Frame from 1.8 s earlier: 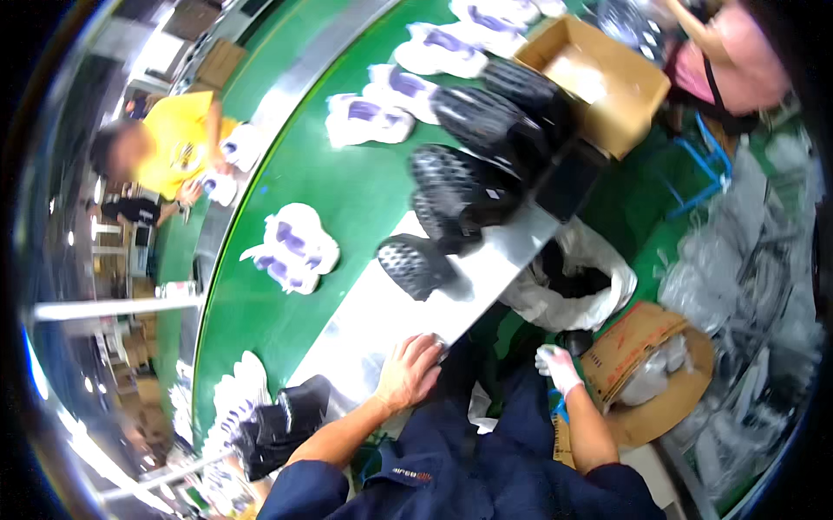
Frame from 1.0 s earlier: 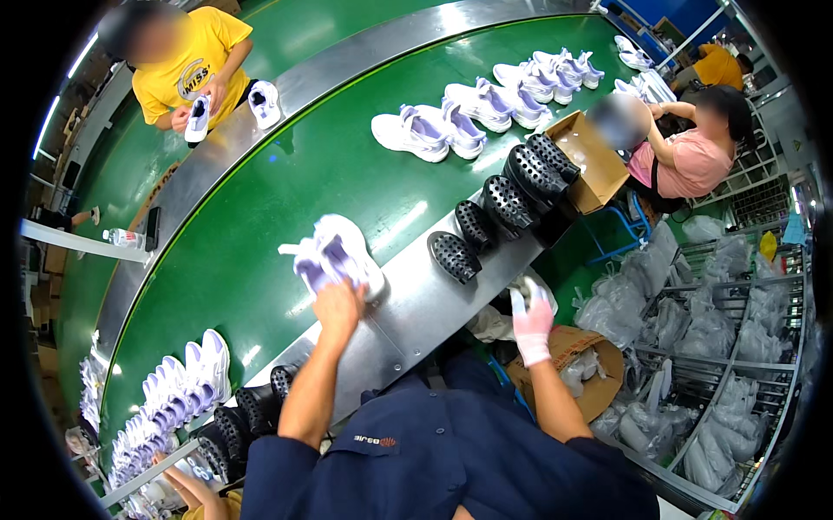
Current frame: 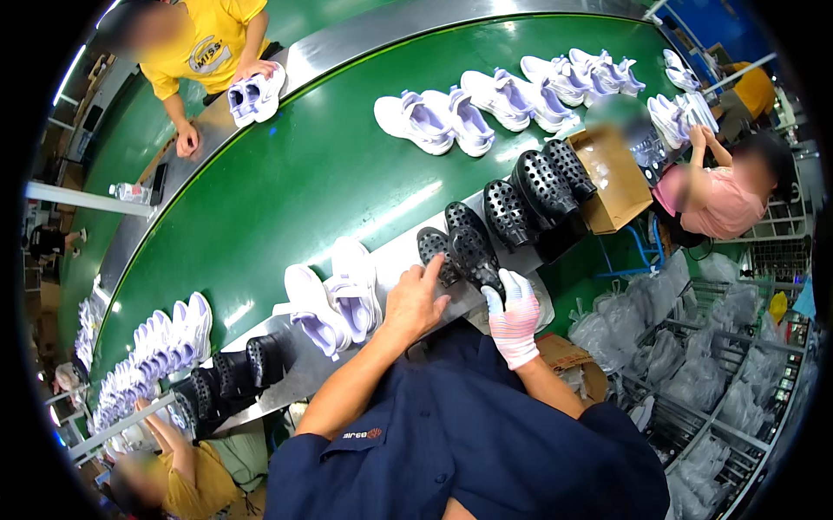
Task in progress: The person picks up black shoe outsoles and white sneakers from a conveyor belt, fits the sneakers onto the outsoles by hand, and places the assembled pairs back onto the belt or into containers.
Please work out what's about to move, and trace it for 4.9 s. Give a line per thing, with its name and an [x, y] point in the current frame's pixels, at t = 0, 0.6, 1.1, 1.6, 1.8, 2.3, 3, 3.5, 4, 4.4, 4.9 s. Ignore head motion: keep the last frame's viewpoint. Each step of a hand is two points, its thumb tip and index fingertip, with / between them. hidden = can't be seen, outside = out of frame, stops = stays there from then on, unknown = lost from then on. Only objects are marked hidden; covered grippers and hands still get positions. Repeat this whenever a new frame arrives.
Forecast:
white and lavender sneaker: [316, 309] [316, 309] [316, 309] [316, 309] [314, 307] [289, 306] [289, 306] [289, 306] [303, 288] [308, 290] [323, 292]
white and lavender sneaker: [354, 289] [353, 278] [374, 270] [374, 262] [381, 265] [372, 268] [372, 268] [372, 268] [372, 268] [372, 268] [365, 274]
black perforated shoe insert: [474, 250] [375, 330] [375, 293] [383, 279] hidden hidden hidden hidden hidden hidden hidden
black perforated shoe insert: [232, 376] [232, 376] [232, 376] [232, 376] [232, 376] [229, 366] [293, 328] [357, 338] [358, 288] [353, 290] [349, 291]
left hand: [447, 300]/[439, 255] [352, 296]/[340, 277] [373, 287]/[362, 256] [372, 303]/[346, 280] [336, 332]/[309, 322] [245, 377]/[231, 383] [304, 368]/[276, 360] [334, 307]/[331, 304] [341, 284]/[339, 281] [336, 284]/[339, 279] [350, 300]/[319, 279]
right hand: [486, 290]/[503, 271] [391, 343]/[415, 335] [388, 293]/[403, 281] [399, 279]/[406, 269] [400, 279]/[406, 271] [379, 312]/[399, 302] [298, 345]/[301, 336] [346, 359]/[367, 333] [357, 303]/[363, 296] [351, 298]/[353, 288] [388, 288]/[404, 271]

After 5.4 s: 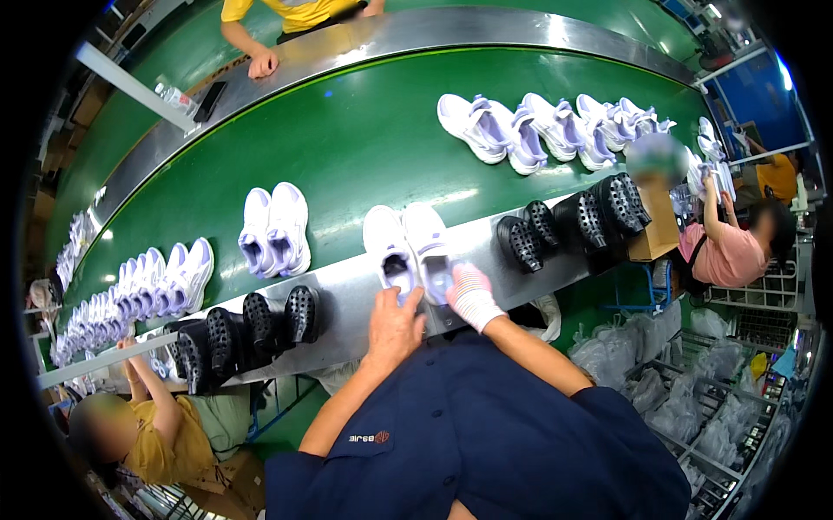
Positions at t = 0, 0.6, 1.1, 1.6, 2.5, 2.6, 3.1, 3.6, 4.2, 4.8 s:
white and lavender sneaker: [389, 250] [352, 134] [323, 54] stops
white and lavender sneaker: [428, 250] [399, 130] [363, 27] stops
white and lavender sneaker: [471, 127] [471, 127] [464, 122] [412, 220] [411, 259] stops
white and lavender sneaker: [518, 138] [518, 138] [509, 136] [453, 237] [444, 253] [444, 255] [455, 264] [474, 266] [463, 253] [462, 250]
black perforated shoe insert: [394, 265] [350, 135] hidden hidden hidden hidden hidden hidden hidden hidden
black perforated shoe insert: [543, 224] [543, 224] [543, 224] [541, 227] [471, 298] [470, 295] [471, 277] [491, 286] [494, 313] [473, 260]
left hand: [421, 317]/[411, 283] [403, 177]/[401, 157] [510, 170]/[497, 152] [436, 286]/[433, 267] [456, 262]/[446, 245] [457, 262]/[448, 245] [471, 260]/[467, 245] [483, 264]/[489, 254] [481, 276]/[468, 288] [449, 241]/[451, 235]
right hand: [453, 282]/[455, 275] [504, 309]/[504, 302] [548, 327]/[555, 319] [537, 252]/[557, 242] [483, 313]/[496, 312] [482, 311]/[496, 310] [475, 292]/[488, 293] [491, 277]/[500, 291] [506, 315]/[508, 325] [482, 285]/[488, 286]

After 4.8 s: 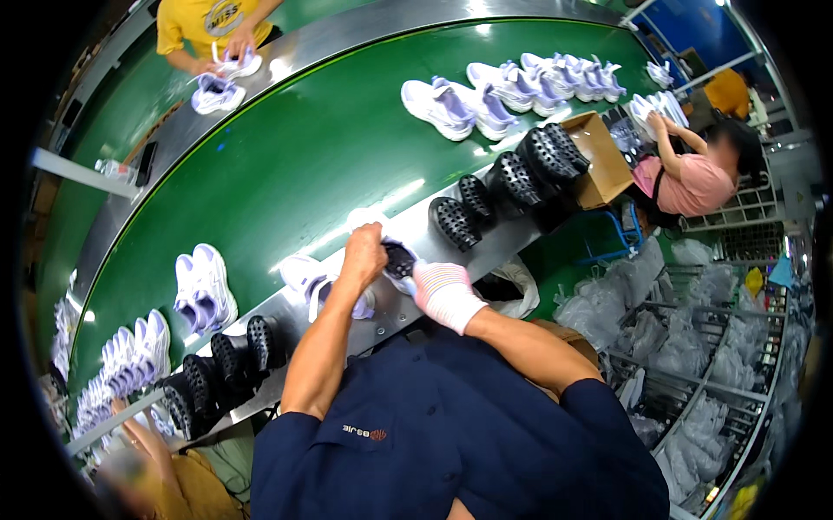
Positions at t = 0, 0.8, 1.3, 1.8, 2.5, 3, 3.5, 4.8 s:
white and lavender sneaker: [316, 283] [316, 283] [320, 285] [331, 263] [331, 263] [331, 263] [329, 250] [352, 262]
black perforated shoe insert: [230, 361] [230, 361] [230, 361] [223, 360] [349, 324] [379, 316] [363, 282] hidden
left hand: [375, 245]/[377, 238] [389, 269]/[363, 242] [378, 315]/[352, 309] [259, 356]/[242, 361] [339, 287]/[329, 280] [359, 278]/[357, 280] [338, 263]/[334, 245] [359, 297]/[335, 268]
right hand: [417, 282]/[425, 282] [398, 265]/[416, 256] [411, 262]/[417, 253] [413, 283]/[422, 270] [361, 322]/[360, 316] [389, 336]/[415, 312] [385, 296]/[401, 291] [370, 280]/[379, 276]

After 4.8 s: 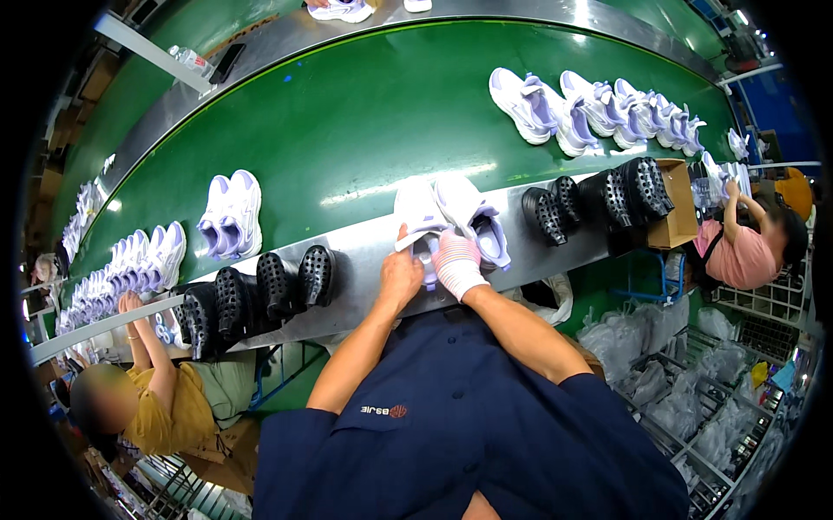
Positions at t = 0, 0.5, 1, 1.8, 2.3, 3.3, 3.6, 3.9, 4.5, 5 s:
white and lavender sneaker: [419, 224] [412, 231] [380, 110] stops
white and lavender sneaker: [472, 220] [453, 219] [453, 85] [423, 102] stops
white and lavender sneaker: [522, 105] [522, 105] [522, 105] [540, 104] [427, 203] [426, 211] stops
white and lavender sneaker: [570, 122] [570, 122] [570, 122] [556, 125] [459, 237] [451, 229] [451, 229] [451, 229] [474, 230] [473, 229]
black perforated shoe insert: [482, 225] [452, 230] [454, 87] [434, 94] [423, 98] stops
black perforated shoe insert: hidden [417, 253] [379, 106] stops
black perforated shoe insert: [568, 200] [568, 200] [568, 200] [568, 200] [570, 204] [539, 257] [508, 255] [494, 281] [480, 242] [479, 240]
left hand: [417, 260]/[401, 224] [459, 290]/[453, 261] [482, 134]/[479, 110] [534, 153]/[531, 136] [445, 282]/[443, 257] [532, 245]/[529, 244] [495, 247]/[496, 257] [450, 256]/[435, 238] [468, 250]/[454, 206] [462, 263]/[447, 234]
right hand: [434, 247]/[444, 245] [465, 253]/[475, 246] [536, 294]/[536, 291] [565, 254]/[581, 245] [561, 228]/[576, 226] [531, 288]/[540, 281] [502, 288]/[512, 285] [497, 306]/[508, 305] [491, 252]/[502, 239] [484, 246]/[494, 240]

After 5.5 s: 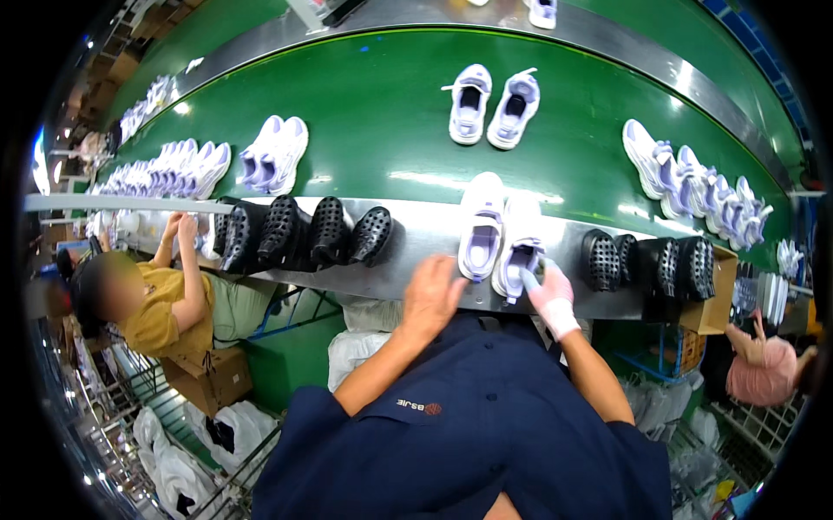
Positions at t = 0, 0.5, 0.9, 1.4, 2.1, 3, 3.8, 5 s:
white and lavender sneaker: [480, 226] [480, 226] [480, 226] [500, 217] [485, 223] [491, 221] [517, 115] [517, 115]
white and lavender sneaker: [518, 247] [526, 241] [526, 241] [526, 241] [526, 241] [525, 226] [547, 135] [547, 135]
white and lavender sneaker: [646, 159] [646, 159] [646, 159] [646, 159] [646, 159] [646, 159] [618, 158] [490, 238]
white and lavender sneaker: [681, 183] [681, 183] [681, 183] [681, 183] [681, 183] [681, 183] [660, 181] [570, 249]
black perforated shoe insert: [522, 253] hidden hidden hidden [540, 249] [528, 230] [551, 129] [551, 129]
black perforated shoe insert: [328, 230] [336, 218] [475, 287] [490, 272] hidden [489, 237] [519, 109] [519, 109]
left hand: [462, 281]/[453, 263] [343, 254]/[321, 242] [475, 254]/[466, 233] [474, 226]/[469, 205] [482, 231]/[489, 216] [502, 299]/[520, 264] [537, 186]/[543, 162] [501, 235]/[514, 203]
right hand: [522, 271]/[537, 267] [491, 290]/[499, 276] [482, 299]/[479, 287] [495, 291]/[510, 301] [483, 248]/[487, 241] [581, 292]/[616, 287] [640, 197]/[646, 182] [624, 291]/[643, 291]

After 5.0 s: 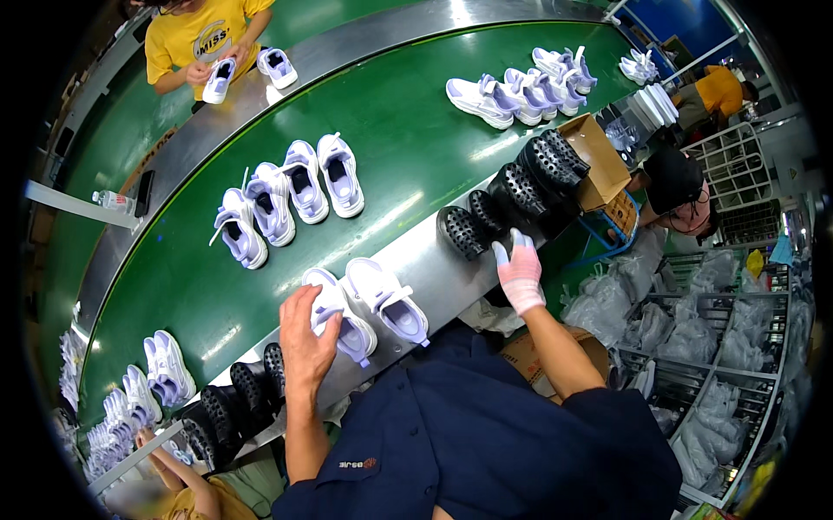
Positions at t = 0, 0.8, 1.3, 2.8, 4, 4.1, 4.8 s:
white and lavender sneaker: [340, 316] [332, 302] [332, 302] [347, 300] [352, 286] stops
white and lavender sneaker: [388, 300] [388, 300] [383, 292] [397, 273] [381, 276] stops
black perforated shoe insert: [488, 213] [448, 305] [423, 320] [415, 277] hidden hidden [415, 272]
black perforated shoe insert: [249, 391] [249, 391] [249, 391] [249, 391] [380, 334] [383, 333] [389, 301]
left hand: [334, 317]/[319, 286] [458, 311]/[443, 270] [388, 305]/[384, 291] [395, 337]/[376, 327] [361, 314]/[354, 308] [364, 313]/[356, 308] [364, 296]/[356, 290]
right hand: [495, 245]/[513, 230] [481, 326]/[483, 309] [438, 334]/[459, 328] [416, 278]/[419, 270] [390, 359]/[401, 328] [393, 358]/[409, 330] [407, 308]/[424, 301]

